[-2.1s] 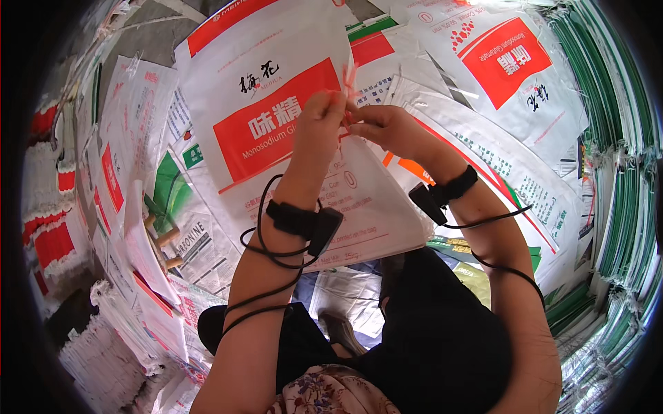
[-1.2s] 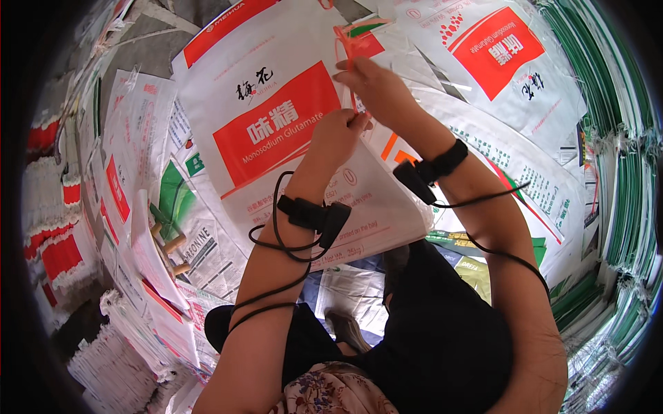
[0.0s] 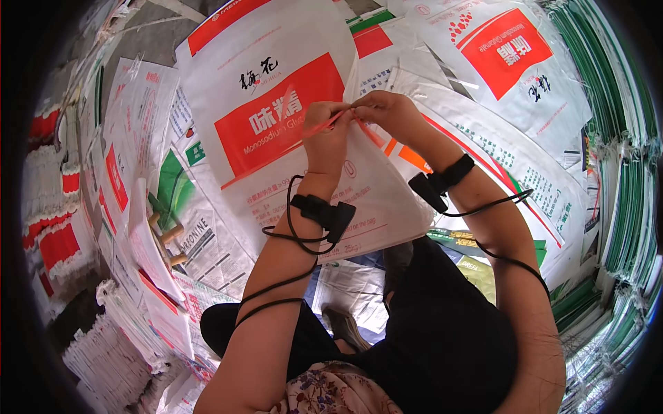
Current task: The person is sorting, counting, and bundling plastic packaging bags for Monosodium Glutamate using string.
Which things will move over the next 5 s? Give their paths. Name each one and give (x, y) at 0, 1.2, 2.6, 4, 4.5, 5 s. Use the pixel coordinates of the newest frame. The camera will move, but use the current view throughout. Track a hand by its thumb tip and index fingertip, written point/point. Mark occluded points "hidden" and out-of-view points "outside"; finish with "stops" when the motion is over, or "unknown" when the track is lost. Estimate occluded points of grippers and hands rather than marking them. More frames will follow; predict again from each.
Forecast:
stack of white and red MSG bags: (282, 114) (272, 120) (277, 115) (276, 115) (278, 116) (270, 123)
red plastic string: (342, 116) (333, 142) (360, 143) (349, 141) (345, 144) (318, 129)
left hand: (350, 113)/(346, 106) (239, 203)/(225, 189) (235, 185)/(236, 184) (299, 164)/(298, 141) (348, 219)/(346, 187) (351, 252)/(359, 224)
right hand: (362, 110)/(357, 108) (356, 133)/(360, 129) (387, 120)/(400, 107) (391, 141)/(401, 132) (400, 143)/(406, 137) (397, 199)/(389, 182)

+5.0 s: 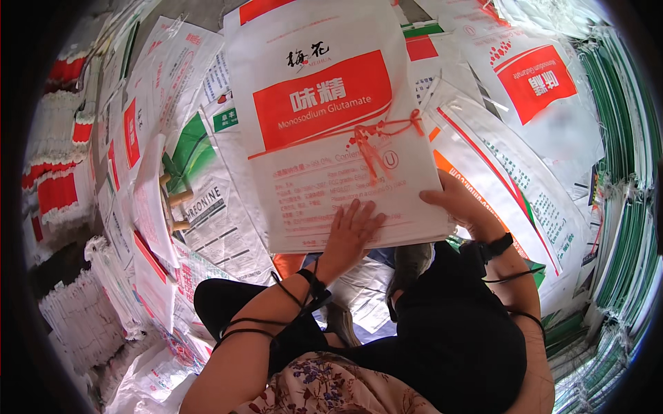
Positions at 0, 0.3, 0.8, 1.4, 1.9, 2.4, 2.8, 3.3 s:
stack of white and red MSG bags: (321, 98) (323, 99) (316, 99) (314, 158) (332, 107) (336, 103) (336, 106) (334, 108)
left hand: (366, 244)/(381, 216) (358, 244)/(368, 215) (367, 232)/(375, 216) (269, 263)/(287, 229) (304, 116)/(306, 86) (332, 156)/(323, 131) (327, 164)/(320, 138) (259, 133)/(258, 137)
right hand: (424, 197)/(417, 180) (433, 187)/(422, 166) (456, 168)/(455, 151) (421, 200)/(413, 187) (416, 127)/(414, 131) (421, 123)/(423, 123) (424, 120)/(424, 121) (427, 117)/(424, 113)

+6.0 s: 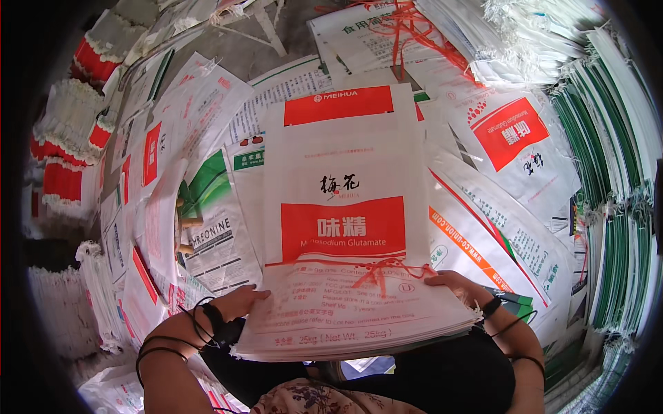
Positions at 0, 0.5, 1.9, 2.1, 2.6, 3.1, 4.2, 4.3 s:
stack of white and red MSG bags: (344, 219) (325, 182) stops
red plastic string: (378, 267) (378, 267) (392, 226) (390, 226) (386, 220) (403, 238) (424, 217) (424, 217)
left hand: (267, 292)/(269, 290) (251, 251)/(245, 239) (367, 241)/(369, 227) (367, 239)/(369, 227) (369, 223)/(376, 214) (369, 218)/(366, 219) (418, 219)/(415, 218) (417, 220)/(415, 218)
right hand: (431, 282)/(423, 280) (408, 240)/(404, 229) (425, 247)/(430, 252) (428, 238)/(430, 244) (412, 232)/(410, 218) (480, 199)/(472, 203) (432, 228)/(434, 225) (433, 228)/(434, 226)

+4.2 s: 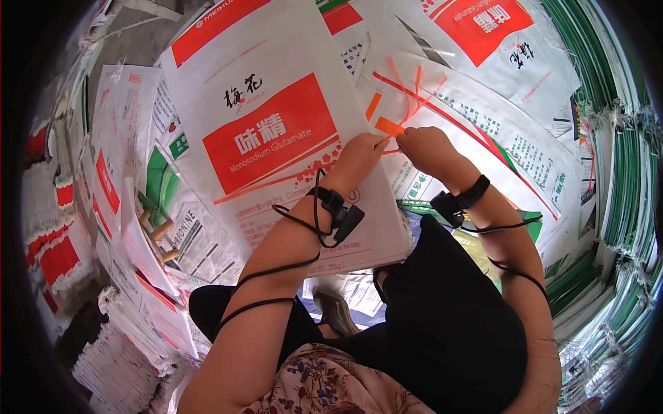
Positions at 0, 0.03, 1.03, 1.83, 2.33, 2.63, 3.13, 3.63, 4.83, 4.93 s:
red plastic string: (394, 137) (394, 137) (372, 138) (362, 145) (372, 147) (374, 145) (375, 121) (380, 134) (364, 119) (362, 120)
left hand: (386, 143)/(383, 140) (385, 144)/(383, 141) (373, 136)/(370, 143) (369, 157)/(366, 146) (354, 153)/(350, 159) (360, 145)/(355, 144) (377, 126)/(383, 111) (375, 143)/(373, 140) (371, 131)/(370, 143) (369, 129)/(369, 141)
right hand: (407, 149)/(408, 145) (408, 148)/(409, 146) (383, 150)/(383, 144) (375, 149)/(381, 154) (391, 134)/(396, 134) (389, 124)/(391, 131) (373, 137)/(368, 141) (391, 125)/(391, 124) (383, 120)/(375, 106) (382, 142)/(369, 132)

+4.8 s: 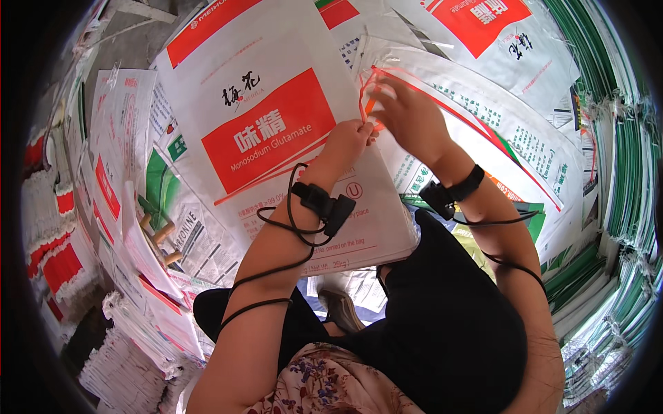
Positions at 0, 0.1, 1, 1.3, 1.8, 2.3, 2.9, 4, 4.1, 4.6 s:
red plastic string: (364, 114) (362, 115) (358, 122) (345, 124) (343, 134) (350, 138) (327, 156) stops
left hand: (371, 125)/(370, 137) (369, 123)/(369, 136) (359, 126)/(358, 118) (357, 126)/(354, 120) (356, 129)/(354, 125) (351, 139)/(348, 137) (245, 213)/(221, 217) unknown
right hand: (383, 114)/(375, 100) (382, 136)/(369, 126) (369, 131)/(366, 126) (365, 125)/(364, 123) (366, 129)/(364, 124) (379, 131)/(379, 125) (402, 181)/(401, 175) (396, 155)/(397, 151) stops

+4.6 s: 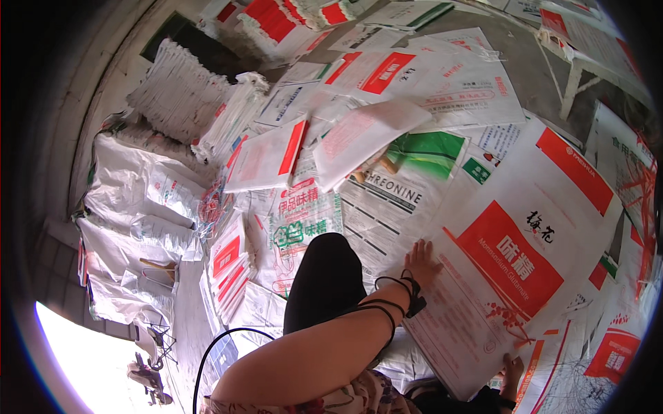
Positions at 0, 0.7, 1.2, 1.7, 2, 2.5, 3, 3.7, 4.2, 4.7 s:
left hand: (441, 264)/(429, 241) (451, 294)/(449, 252) (439, 287)/(436, 247) unknown

